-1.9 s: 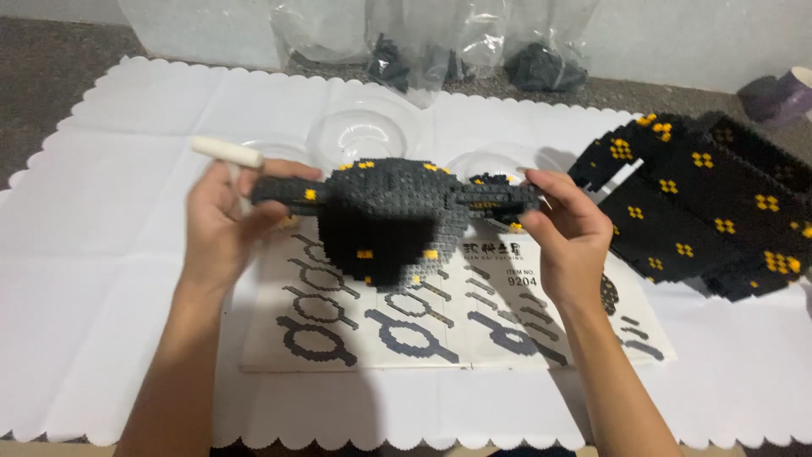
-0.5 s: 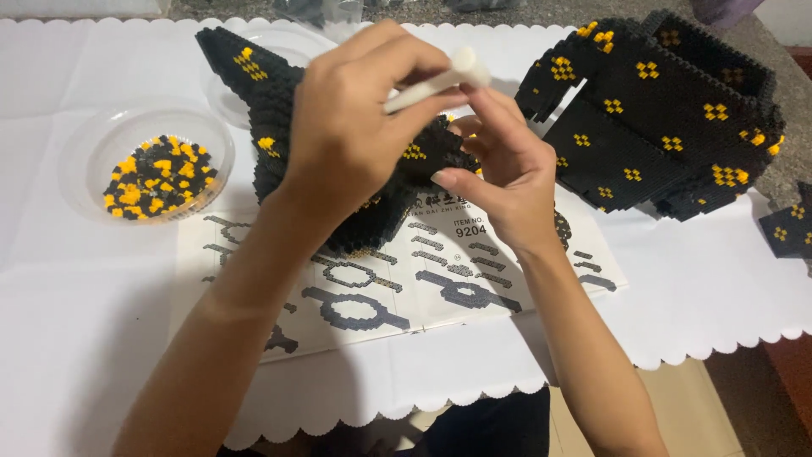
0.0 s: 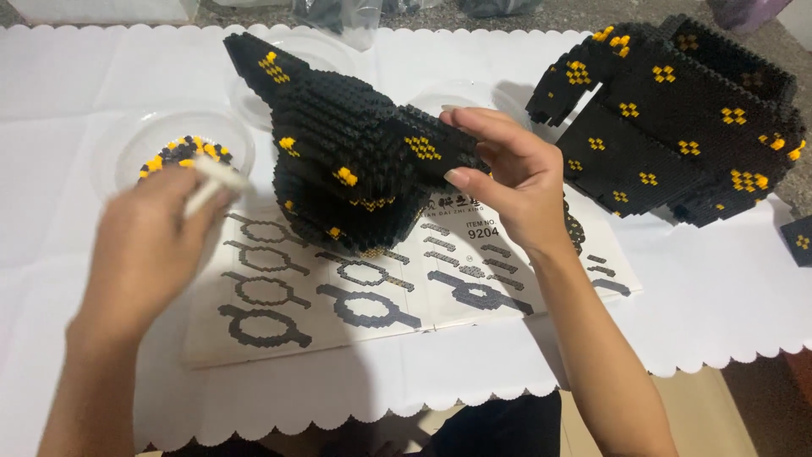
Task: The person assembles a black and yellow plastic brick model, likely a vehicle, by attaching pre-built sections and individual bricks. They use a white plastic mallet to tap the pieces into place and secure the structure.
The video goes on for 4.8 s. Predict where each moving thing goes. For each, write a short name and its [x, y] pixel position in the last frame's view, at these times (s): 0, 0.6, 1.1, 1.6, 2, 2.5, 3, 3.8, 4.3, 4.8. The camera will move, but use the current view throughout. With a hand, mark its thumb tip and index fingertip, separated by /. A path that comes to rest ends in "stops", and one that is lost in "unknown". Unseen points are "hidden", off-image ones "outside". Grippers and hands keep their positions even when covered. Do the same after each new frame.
black and yellow brick head with ears: [345, 155] [346, 158] [353, 159] [315, 126] [303, 163] [295, 171] [292, 177] [288, 182] stops
white plastic mallet: [209, 188] [252, 252] [238, 250] [220, 247] [200, 244] stops
left hand: [228, 198]/[209, 201] [231, 229]/[238, 224] [318, 155]/[311, 140] [397, 178]/[391, 164] [404, 228]/[405, 225] [406, 243]/[408, 237] [410, 253]/[411, 251] [402, 260]/[402, 259] [398, 259]/[402, 261] [401, 256]/[402, 254]
right hand: [448, 173]/[458, 119] [434, 178]/[443, 122] [429, 197]/[436, 137] [419, 223]/[422, 154] [422, 231]/[424, 165] [416, 248]/[410, 191] [423, 259]/[407, 197] [416, 263]/[403, 204] [413, 260]/[403, 206] [422, 260]/[405, 203]

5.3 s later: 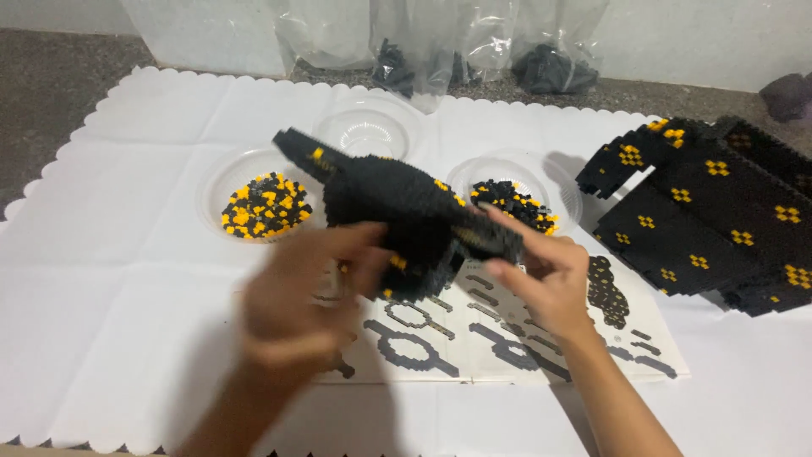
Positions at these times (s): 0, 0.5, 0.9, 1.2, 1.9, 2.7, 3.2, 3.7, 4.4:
black and yellow brick head with ears: [393, 218] [411, 218] [416, 221] [417, 199] [426, 202] [431, 214] [439, 223] [427, 226] [417, 195]
white plastic mallet: [304, 284] [310, 289] [290, 288] [494, 219] [526, 230] [567, 168] [527, 116] [509, 152] [524, 176]
left hand: [377, 261]/[373, 229] [238, 330]/[274, 295] [242, 337]/[251, 326] [425, 258]/[427, 262] [459, 264]/[464, 277] [471, 219]/[488, 213] [464, 192]/[451, 197] [445, 222]/[439, 206] [429, 251]/[453, 218]
right hand: [483, 267]/[493, 213] [495, 240]/[509, 194] [500, 239]/[518, 191] [501, 240]/[506, 207] [501, 241]/[512, 200] [499, 243]/[502, 207] stops

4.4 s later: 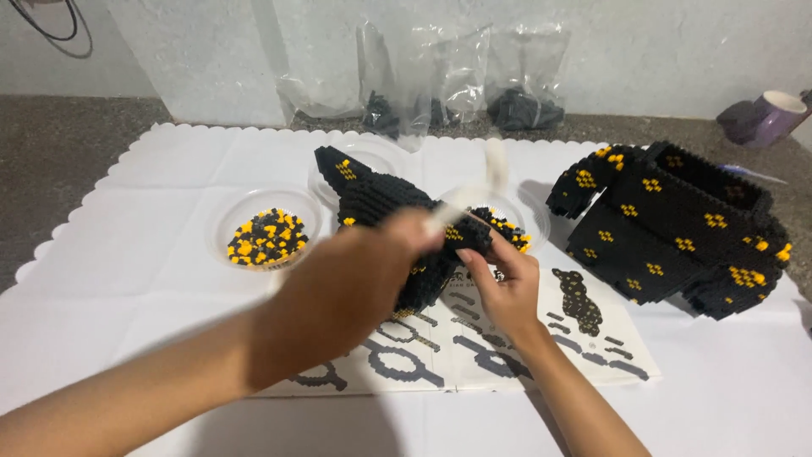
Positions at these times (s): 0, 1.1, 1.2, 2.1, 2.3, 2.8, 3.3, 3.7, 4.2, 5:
black and yellow brick head with ears: [393, 216] [404, 236] [396, 241] [397, 254] [391, 254] [386, 269] [384, 269] [377, 261] stops
white plastic mallet: [469, 193] [456, 191] [413, 146] [408, 194] [388, 197] [384, 229] [380, 229] [378, 230] [373, 225] [363, 214]
left hand: [399, 258]/[421, 231] [400, 226]/[406, 231] [370, 203]/[358, 219] [419, 238]/[383, 231] [406, 239]/[368, 244] [407, 257]/[393, 225] [406, 253]/[369, 266] [400, 254]/[356, 258] [398, 253]/[352, 256] [391, 249]/[344, 259]
right hand: [463, 254]/[467, 222] [475, 242]/[466, 219] [482, 233]/[468, 220] [479, 231]/[478, 203] [480, 240]/[478, 218] [485, 256]/[483, 241] [488, 256]/[486, 238] [496, 222]/[485, 218] [490, 258]/[478, 230] [494, 245]/[481, 226]

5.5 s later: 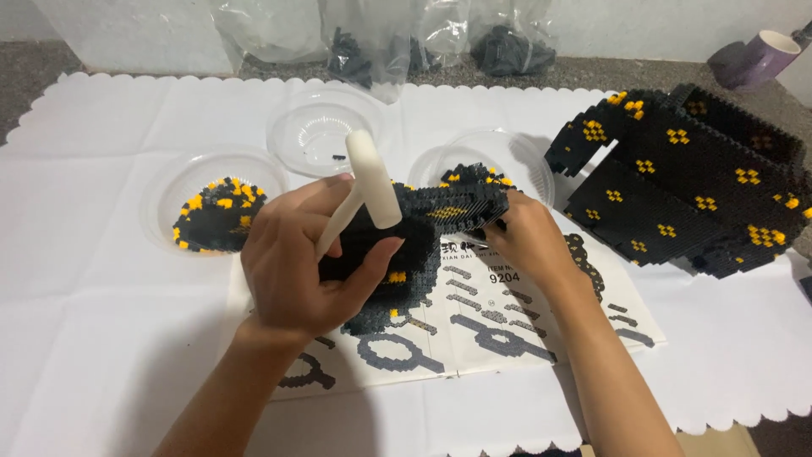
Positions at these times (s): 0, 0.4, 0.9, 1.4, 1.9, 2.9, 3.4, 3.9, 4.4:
black and yellow brick head with ears: [368, 250] [374, 249] [386, 254] [364, 253] [366, 252] [373, 265] [384, 246] [393, 249] [384, 255]
white plastic mallet: [354, 199] [346, 199] [352, 212] [380, 224] [390, 226] [213, 311] stops
left hand: [391, 236]/[333, 245] [396, 234]/[322, 261] [401, 247]/[338, 254] [400, 254]/[348, 249] [345, 263]/[328, 260] [487, 198]/[506, 176] [486, 179]/[490, 179] [445, 192]/[501, 185] [462, 210]/[479, 218]
right hand: [491, 226]/[494, 227] [479, 231]/[479, 218] [499, 185]/[493, 176] [517, 183]/[520, 166] [482, 204]/[492, 179] [483, 197]/[534, 123] [482, 199]/[550, 113] [452, 218]/[466, 196] [452, 228]/[459, 203]

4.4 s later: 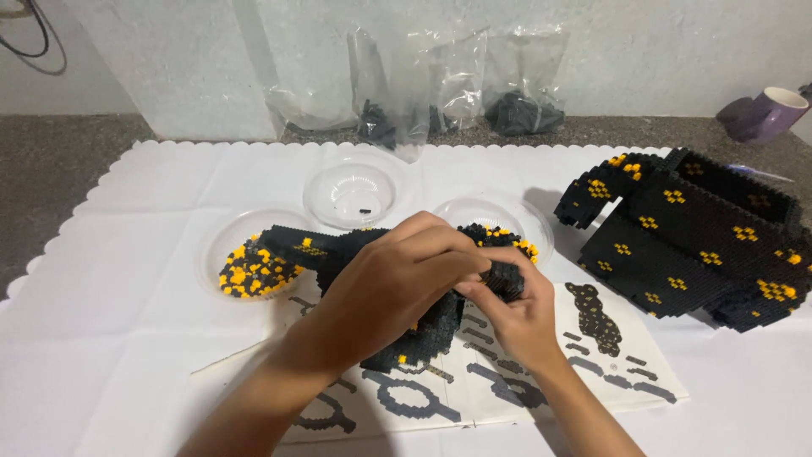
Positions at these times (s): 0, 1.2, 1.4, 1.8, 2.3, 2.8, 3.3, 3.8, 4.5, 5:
black and yellow brick head with ears: [400, 305] [388, 290] [393, 288] [397, 284] [396, 281] [412, 294] [398, 288] [398, 290] [419, 293] [416, 293]
white plastic mallet: [244, 352] [244, 352] [244, 352] [244, 352] [244, 352] [244, 352] [257, 350] [260, 287] [482, 234] [461, 249]
left hand: [464, 268]/[478, 275] [466, 265]/[480, 276] [469, 266]/[484, 272] [481, 266]/[499, 255] [468, 250]/[496, 248] [439, 248]/[454, 225] [218, 379]/[216, 344] [204, 361]/[222, 345] [418, 274]/[413, 270] [412, 287]/[397, 283]
right hand: [460, 281]/[467, 259] [470, 278]/[474, 257] [474, 276]/[476, 254] [479, 268]/[480, 248] [479, 266]/[481, 244] [467, 264]/[469, 232] [484, 258]/[471, 241] [485, 258]/[473, 241] [481, 261]/[475, 240] [481, 264]/[477, 244]

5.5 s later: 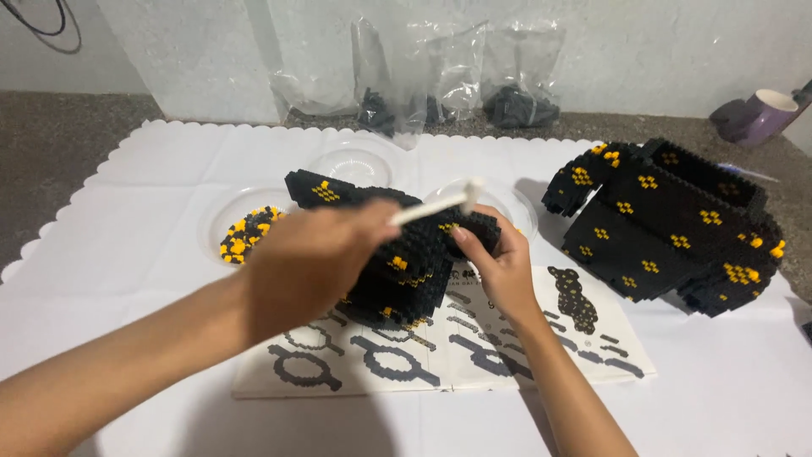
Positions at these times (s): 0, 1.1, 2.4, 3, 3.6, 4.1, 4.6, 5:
white plastic mallet: [438, 206] [446, 208] [440, 148] [447, 212] [448, 213] [455, 221] [357, 205] [281, 323]
left hand: [391, 236]/[383, 224] [379, 233]/[398, 220] [376, 199]/[404, 154] [400, 238]/[410, 222] [391, 235]/[415, 219] [404, 252]/[416, 227] [283, 254]/[315, 230] [254, 338]/[261, 325]
right hand: [458, 233]/[456, 215] [522, 224]/[506, 213] [526, 222]/[506, 213] [526, 223]/[506, 213] [526, 224]/[505, 214] [525, 225]/[506, 213] [530, 192]/[517, 184] [507, 234]/[499, 201]

